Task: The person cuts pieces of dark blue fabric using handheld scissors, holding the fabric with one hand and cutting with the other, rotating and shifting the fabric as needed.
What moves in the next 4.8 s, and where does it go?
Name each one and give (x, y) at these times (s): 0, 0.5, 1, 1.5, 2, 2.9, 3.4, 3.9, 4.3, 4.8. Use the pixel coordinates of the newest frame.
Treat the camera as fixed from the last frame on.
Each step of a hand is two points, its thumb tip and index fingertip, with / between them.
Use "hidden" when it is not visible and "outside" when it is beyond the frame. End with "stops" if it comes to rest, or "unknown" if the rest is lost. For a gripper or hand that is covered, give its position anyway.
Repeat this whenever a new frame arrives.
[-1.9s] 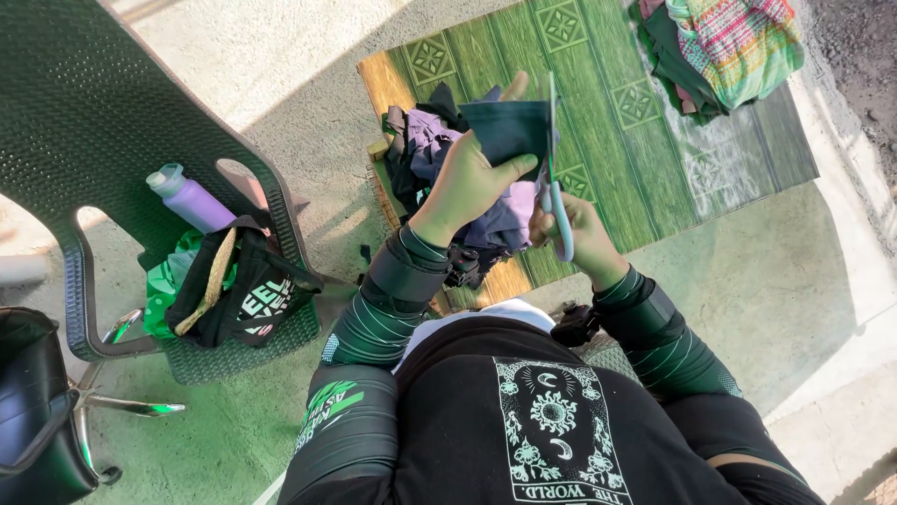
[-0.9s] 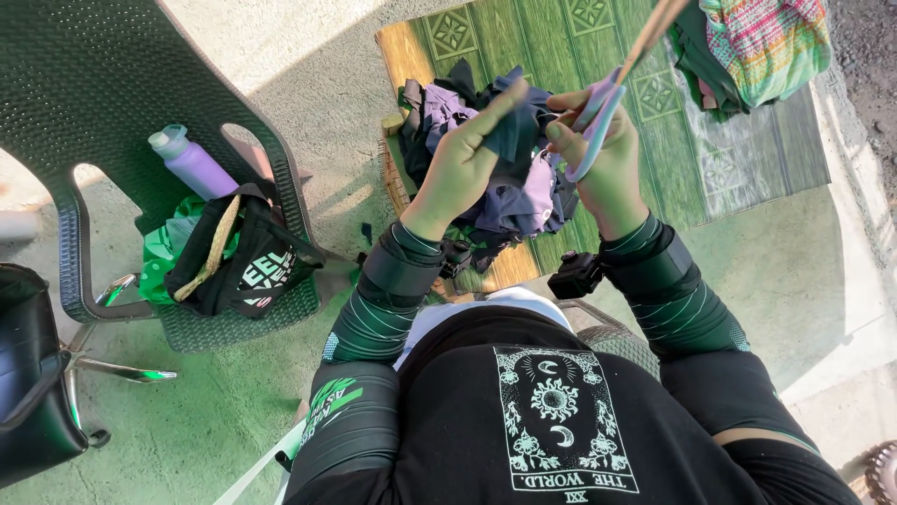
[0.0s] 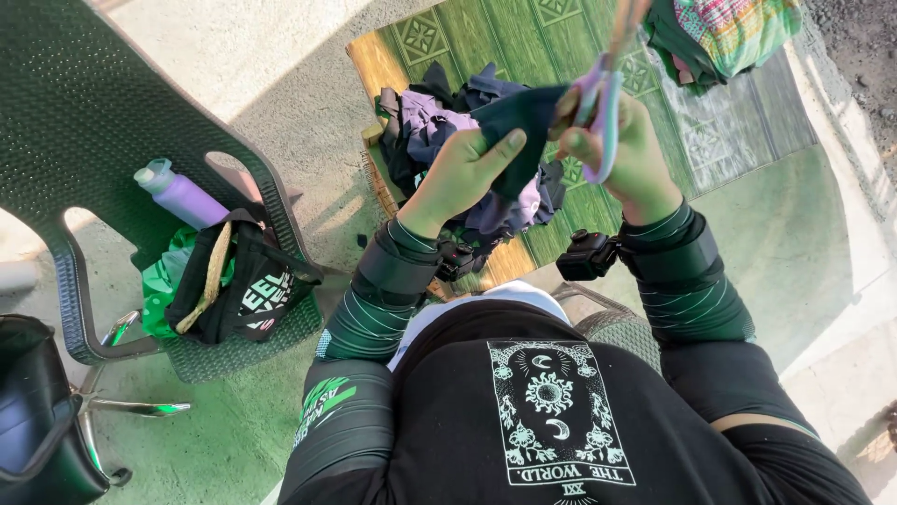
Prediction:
lavender-handled scissors: (610, 67) (552, 172) (544, 163) (546, 160) (544, 152) (620, 110) (506, 142) (537, 102) (538, 123) (618, 118)
small dark blue fabric piece: (519, 129) (525, 93) (516, 78) (517, 79) (525, 84) (517, 117) (426, 96) hidden hidden hidden
large dark blue fabric piece: hidden hidden hidden hidden hidden hidden (511, 93) (490, 86) (500, 116) (548, 123)
left hand: (527, 154)/(539, 157) (540, 99)/(548, 75) (521, 75)/(541, 71) (531, 99)/(527, 43) (536, 106)/(522, 40) (528, 126)/(534, 92) (433, 105)/(452, 99) (465, 231)/(446, 205) (451, 268)/(439, 251) (462, 222)/(462, 218)
right hand: (559, 150)/(557, 122) (530, 234)/(523, 199) (519, 214)/(527, 197) (524, 216)/(528, 213) (525, 210)/(527, 209) (570, 166)/(555, 147) (480, 187)/(479, 166) (512, 133)/(520, 117) (538, 161)/(549, 157) (589, 156)/(601, 149)

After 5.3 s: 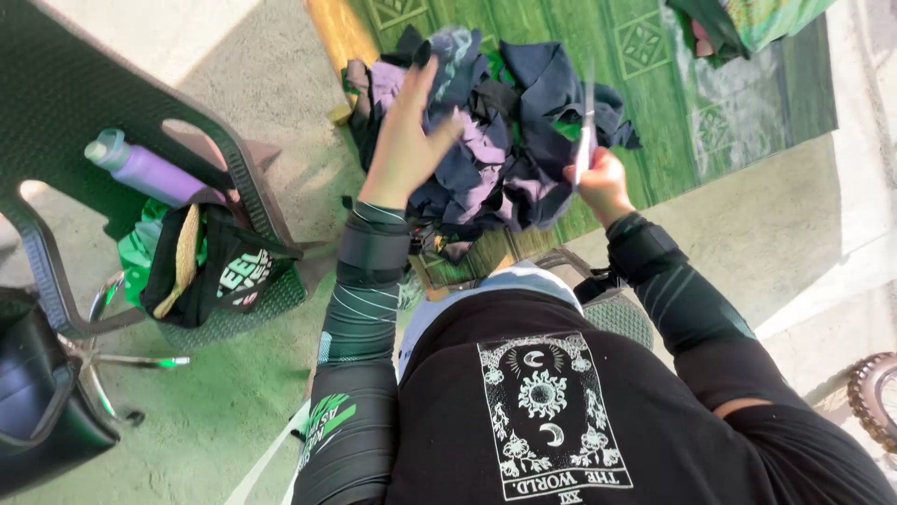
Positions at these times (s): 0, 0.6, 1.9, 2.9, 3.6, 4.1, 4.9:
lavender-handled scissors: (589, 112) (745, 63) outside outside (551, 230) (546, 245) (539, 247)
large dark blue fabric piece: (549, 112) (553, 129) (474, 153) (507, 72) (492, 134) (501, 136) (508, 134)
dark fabric scrap with lettering: (453, 63) (452, 86) hidden hidden hidden hidden hidden
left hand: (460, 129)/(431, 76) (564, 138)/(582, 81) (390, 126)/(423, 110) (421, 37)/outside (487, 166)/(506, 166) (492, 168)/(501, 146) (515, 207)/(514, 170)
right hand: (569, 169)/(578, 157) (635, 133)/(661, 82) (708, 35)/(738, 27) outside (570, 270)/(553, 269) (568, 283)/(534, 294) (549, 285)/(541, 302)

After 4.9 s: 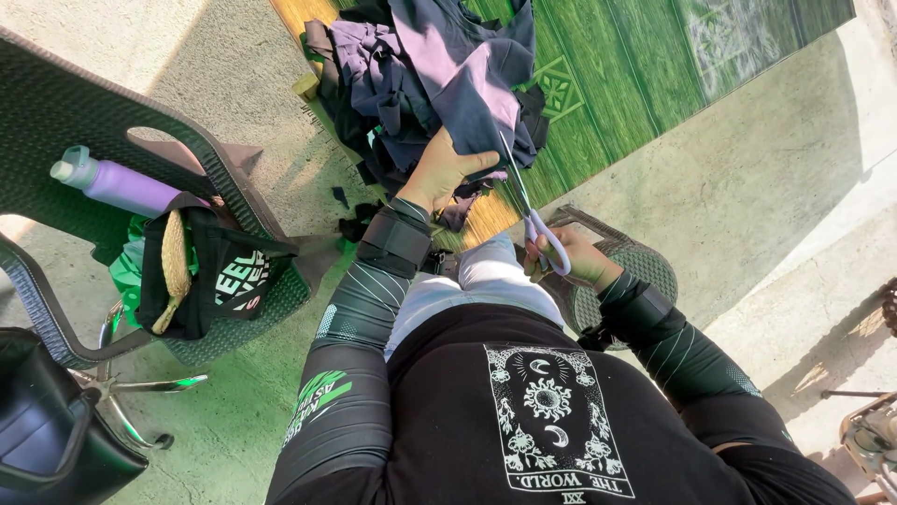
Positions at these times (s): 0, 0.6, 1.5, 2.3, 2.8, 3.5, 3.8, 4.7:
lavender-handled scissors: (524, 199) (523, 199) (520, 181) (514, 174) (511, 169) (512, 168) (508, 168) (504, 163)
left hand: (494, 158)/(489, 118) (500, 163)/(495, 122) (506, 172)/(498, 124) (491, 153)/(487, 125) (495, 166)/(499, 147) (492, 141)/(490, 124) (487, 145)/(486, 126) (489, 158)/(485, 126)
right hand: (538, 238)/(532, 257) (539, 241)/(540, 263) (532, 219)/(531, 243) (533, 205)/(523, 227) (527, 203)/(522, 226) (528, 209)/(524, 231) (528, 203)/(525, 227) (526, 190)/(510, 211)

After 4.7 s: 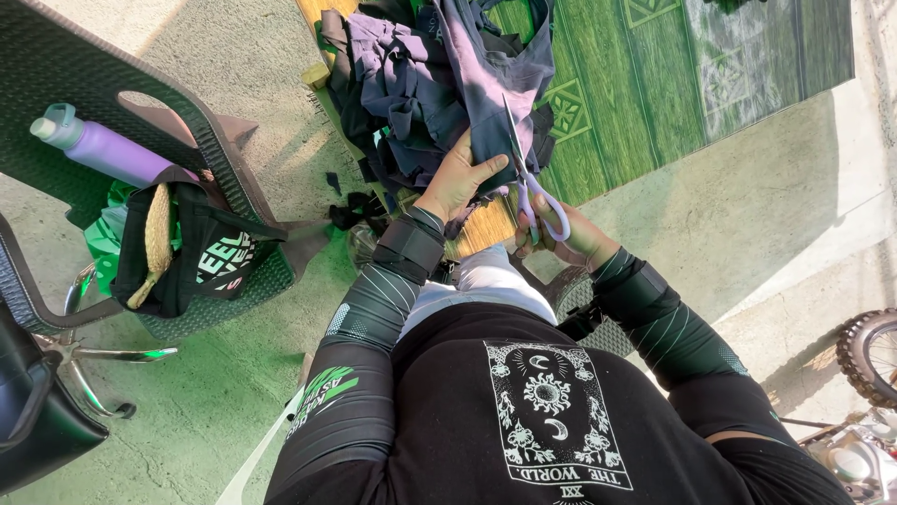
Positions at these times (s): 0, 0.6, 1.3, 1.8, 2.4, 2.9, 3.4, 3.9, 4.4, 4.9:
lavender-handled scissors: (520, 166) (524, 161) (553, 190) (546, 193) (547, 203) (548, 202) (558, 203) (552, 190) (534, 187) (546, 190)
large dark blue fabric piece: (496, 81) (501, 85) (513, 49) (490, 79) (509, 114) (512, 127) (516, 142) (494, 143) (473, 143) (468, 108)
left hand: (506, 159)/(504, 126) (512, 164)/(511, 138) (498, 60)/(522, 64) (518, 156)/(519, 98) (531, 198)/(533, 134) (534, 215)/(541, 159) (541, 234)/(551, 188) (501, 142)/(517, 104) (421, 124)/(498, 105) (430, 139)/(467, 140)
right hand: (540, 194)/(520, 214) (536, 196)/(530, 223) (554, 238)/(554, 250) (545, 255)/(552, 258) (547, 272)/(543, 262) (560, 281)/(539, 259) (573, 287)/(543, 265) (546, 258)/(549, 261) (533, 253)/(543, 258) (543, 251)/(547, 255)

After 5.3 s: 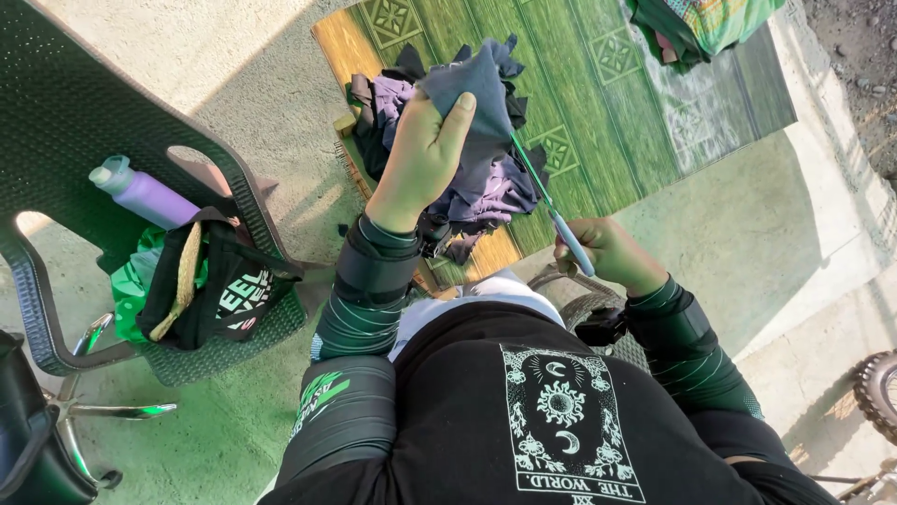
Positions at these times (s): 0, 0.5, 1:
large dark blue fabric piece: (474, 109) (493, 101) (479, 85)
left hand: (472, 102)/(489, 98) (519, 171)/(518, 114) (505, 147)/(496, 96)
right hand: (557, 250)/(563, 258) (562, 260)/(554, 258) (574, 262)/(553, 260)

